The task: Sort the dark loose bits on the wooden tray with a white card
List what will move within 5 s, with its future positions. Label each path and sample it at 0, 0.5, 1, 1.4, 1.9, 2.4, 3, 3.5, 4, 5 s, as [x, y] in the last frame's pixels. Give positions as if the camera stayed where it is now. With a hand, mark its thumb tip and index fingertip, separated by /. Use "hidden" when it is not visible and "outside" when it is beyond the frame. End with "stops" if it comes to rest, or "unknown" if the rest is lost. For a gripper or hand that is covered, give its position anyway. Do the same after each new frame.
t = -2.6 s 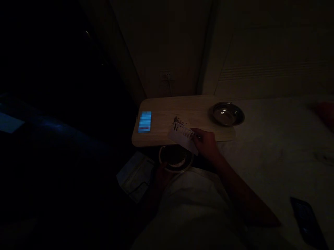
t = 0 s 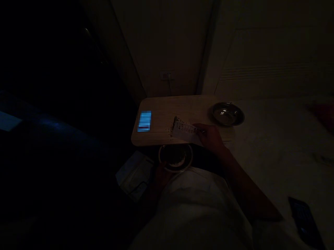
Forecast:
white printed card: [186, 132] [188, 130] [186, 131] [185, 132] [185, 133] [183, 135] [182, 134] [182, 141] [192, 135] [181, 128]
right hand: [197, 131]/[191, 126] [198, 130]/[192, 124] [196, 131]/[190, 125] [195, 131]/[189, 125] [195, 131]/[188, 127] [194, 132]/[188, 128] [193, 132]/[186, 128] [193, 137]/[186, 134] [203, 134]/[197, 129] [189, 127]/[184, 122]

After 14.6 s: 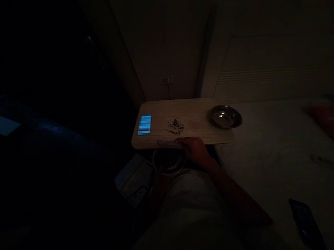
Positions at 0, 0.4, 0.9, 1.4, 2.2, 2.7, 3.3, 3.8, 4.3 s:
white printed card: [170, 144] [176, 139] [178, 128] [188, 118] [185, 129] [184, 130] stops
right hand: [184, 145]/[175, 140] [186, 140]/[180, 134] [186, 125]/[183, 121] [197, 115]/[196, 110] [195, 127]/[191, 124] [194, 128]/[190, 126] [194, 130]/[190, 127] stops

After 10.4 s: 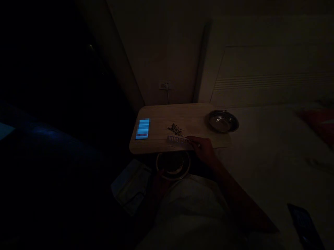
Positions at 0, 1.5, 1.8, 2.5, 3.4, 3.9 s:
white printed card: [180, 142] [179, 146] [179, 146] [179, 147] [185, 141] [190, 135]
right hand: [189, 141]/[184, 139] [191, 145]/[185, 143] [191, 146]/[185, 144] [191, 146]/[185, 144] [194, 139]/[190, 135] [201, 133]/[199, 130]

